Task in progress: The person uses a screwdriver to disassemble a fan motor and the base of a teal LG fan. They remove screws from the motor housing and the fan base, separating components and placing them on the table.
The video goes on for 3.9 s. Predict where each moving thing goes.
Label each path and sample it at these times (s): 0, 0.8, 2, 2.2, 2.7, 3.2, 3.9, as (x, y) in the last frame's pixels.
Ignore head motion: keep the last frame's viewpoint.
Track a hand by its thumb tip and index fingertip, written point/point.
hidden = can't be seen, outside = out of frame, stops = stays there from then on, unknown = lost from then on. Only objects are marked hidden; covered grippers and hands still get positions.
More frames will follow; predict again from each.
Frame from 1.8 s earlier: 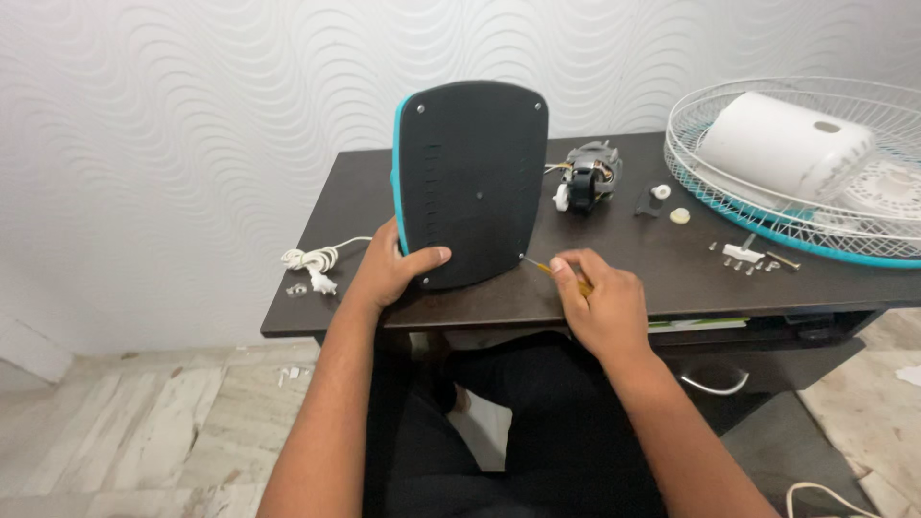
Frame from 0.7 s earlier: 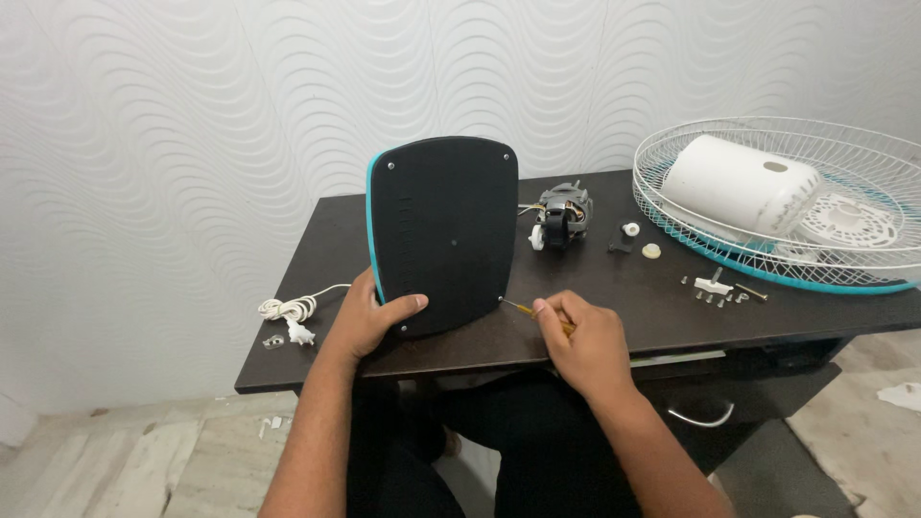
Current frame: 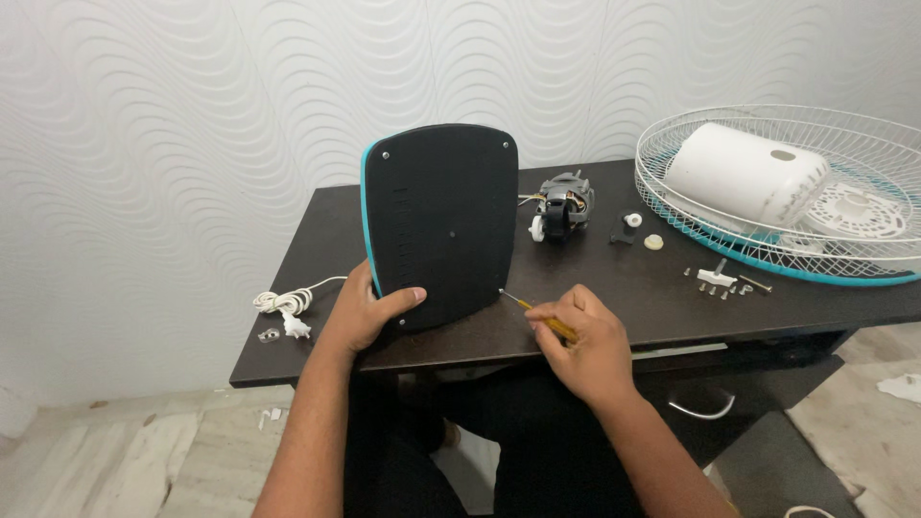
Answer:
yellow screwdriver: (544, 317) (549, 321) (528, 293) (528, 292) (520, 289) stops
right hand: (530, 320)/(533, 308) (538, 318)/(545, 310) (502, 292)/(525, 295) (505, 292)/(529, 301) (508, 288)/(521, 295) (508, 291)/(522, 290) (505, 288)/(515, 290)

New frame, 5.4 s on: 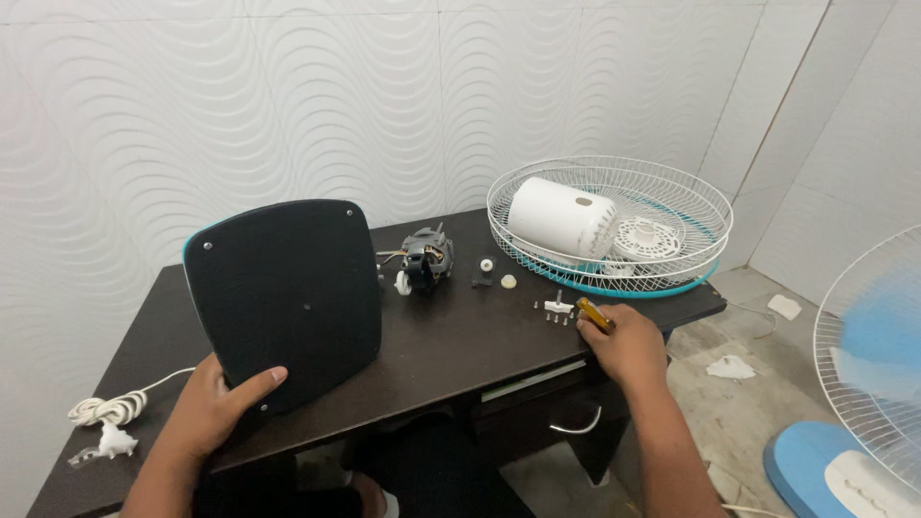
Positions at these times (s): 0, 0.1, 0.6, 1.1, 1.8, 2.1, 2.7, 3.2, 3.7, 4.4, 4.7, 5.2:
yellow screwdriver: (599, 318) (599, 317) (628, 368) (669, 346) (615, 334) (613, 333) (603, 332) (604, 332) (604, 334) (609, 336) (622, 340) (436, 437)
black and teal fan base: (288, 305) (286, 305) (305, 300) (289, 303) (286, 302) (289, 301) (285, 300) (284, 297) (283, 297) (287, 294) (289, 296) (284, 287)
left hand: (278, 373)/(263, 359) (278, 373)/(262, 357) (295, 371)/(287, 354) (282, 372)/(267, 360) (281, 371)/(265, 363) (283, 371)/(266, 361) (280, 370)/(264, 358) (280, 370)/(265, 353) (279, 369)/(266, 354) (282, 368)/(268, 353) (285, 366)/(274, 353) (269, 364)/(263, 345)
right hand: (580, 323)/(592, 317) (584, 323)/(595, 314) (610, 340)/(583, 337) (646, 317)/(644, 312) (591, 320)/(589, 307) (594, 317)/(592, 306) (584, 318)/(579, 303) (585, 316)/(581, 307) (586, 316)/(584, 309) (593, 319)/(588, 312) (597, 325)/(600, 314) (418, 442)/(427, 427)

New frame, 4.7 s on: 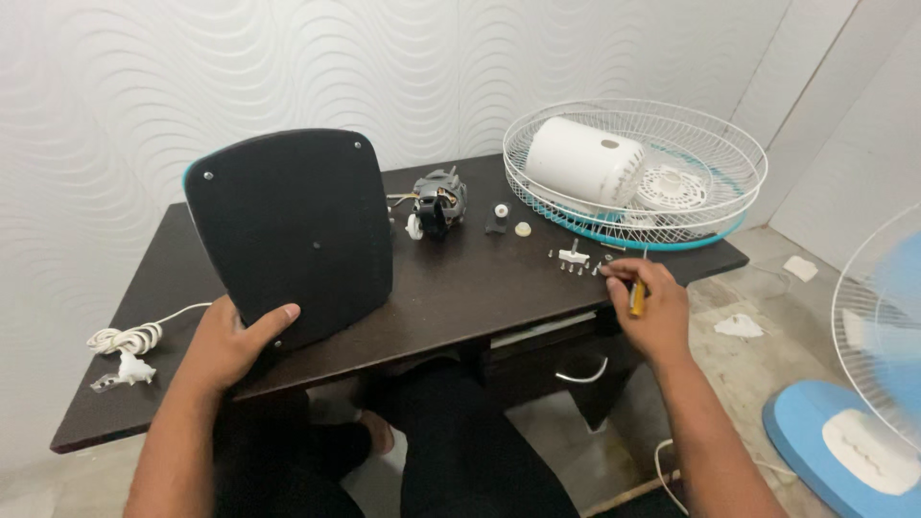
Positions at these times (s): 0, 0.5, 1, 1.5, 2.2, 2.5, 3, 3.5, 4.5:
yellow screwdriver: (639, 291) (448, 382) (322, 374) (311, 376) (310, 375) (314, 374) (275, 361) (286, 361) (300, 366)
left hand: (292, 310)/(281, 298) (277, 307)/(269, 289) (281, 312)/(276, 293) (281, 307)/(277, 288) (271, 309)/(265, 286) (272, 312)/(267, 291) stops
right hand: (614, 275)/(617, 264) (429, 386)/(438, 372) (310, 375)/(302, 354) (303, 383)/(293, 357) (301, 383)/(292, 354) (299, 385)/(295, 365) (275, 381)/(298, 365) (274, 370)/(291, 353) (272, 373)/(301, 356)

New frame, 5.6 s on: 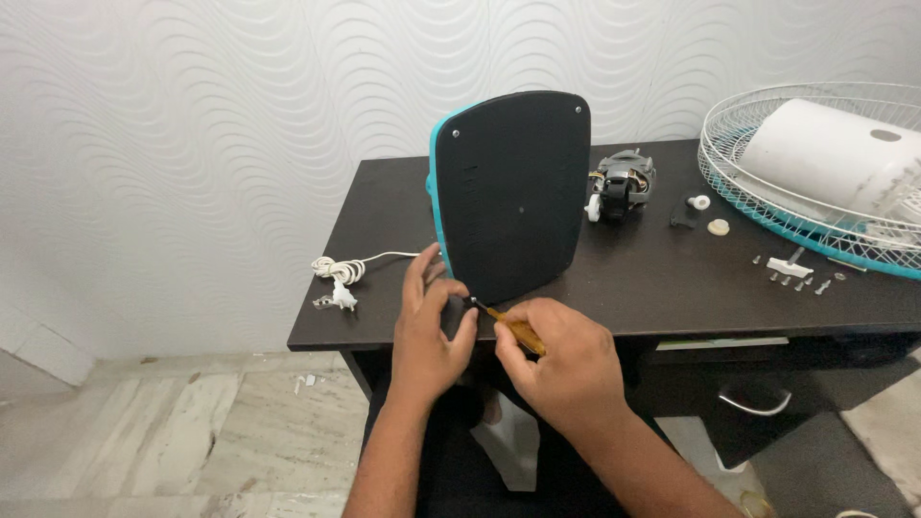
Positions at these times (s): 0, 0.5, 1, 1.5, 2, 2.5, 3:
yellow screwdriver: (512, 327) (491, 323) (505, 336) (508, 330) (498, 320) (496, 336) (494, 330)
right hand: (498, 326)/(511, 320) (486, 340)/(487, 328) (494, 333)/(501, 325) (497, 331)/(507, 323) (500, 337)/(504, 324) (494, 354)/(492, 341) (494, 352)/(492, 339)

